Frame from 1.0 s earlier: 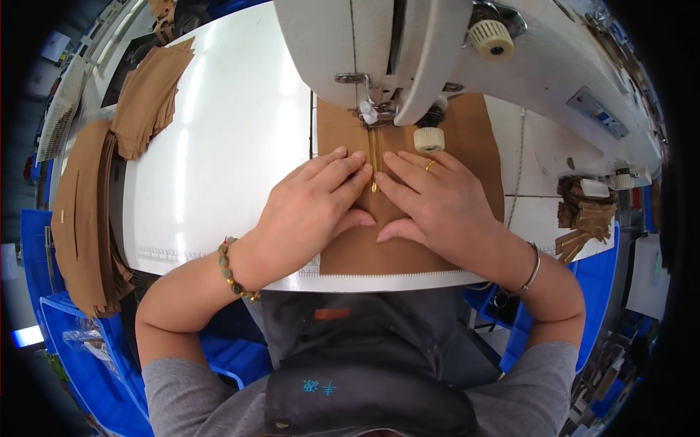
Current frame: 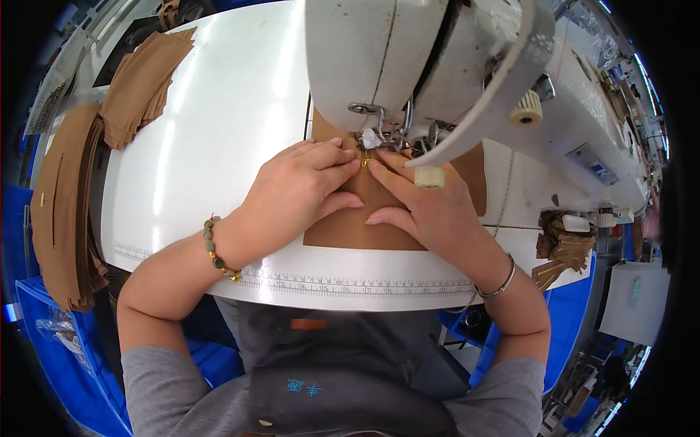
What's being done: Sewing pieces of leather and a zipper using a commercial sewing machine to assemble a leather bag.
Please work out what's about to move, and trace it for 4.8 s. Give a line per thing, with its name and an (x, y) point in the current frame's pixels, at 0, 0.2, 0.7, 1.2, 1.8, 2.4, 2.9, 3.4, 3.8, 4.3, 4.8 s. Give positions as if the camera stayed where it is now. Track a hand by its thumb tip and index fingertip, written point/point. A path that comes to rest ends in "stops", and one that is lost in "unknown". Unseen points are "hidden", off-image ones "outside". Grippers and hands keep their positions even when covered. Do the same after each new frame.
left hand: (351, 204)/(353, 164) (354, 200)/(352, 163) (324, 168)/(345, 154) (314, 159)/(320, 148) (346, 186)/(340, 182) (309, 178)/(304, 181) (347, 226)/(357, 169) (350, 229)/(358, 174) (350, 220)/(358, 165) (352, 207)/(359, 153) (354, 205)/(360, 152)
right hand: (372, 222)/(375, 164) (372, 219)/(376, 163) (368, 246)/(361, 208) (404, 186)/(406, 172) (406, 181)/(401, 169) (371, 202)/(365, 172) (378, 198)/(382, 177) (381, 200)/(382, 174) (375, 204)/(375, 164) (376, 194)/(379, 160) (375, 193)/(377, 156)

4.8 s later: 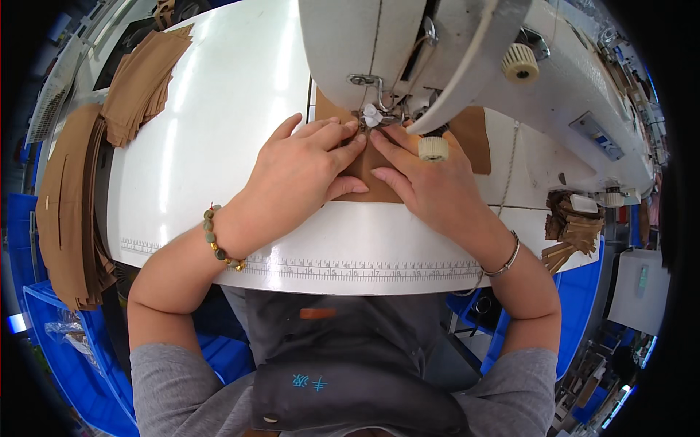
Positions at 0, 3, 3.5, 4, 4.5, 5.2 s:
brown leather panel with zipper: (387, 131) (421, 189) (422, 188) (417, 187) (415, 181) (417, 179)
left hand: (359, 189)/(363, 135) (357, 211)/(361, 150) (359, 209)/(359, 150) (361, 206)/(360, 148) (361, 198)/(358, 141) (362, 193)/(357, 139)

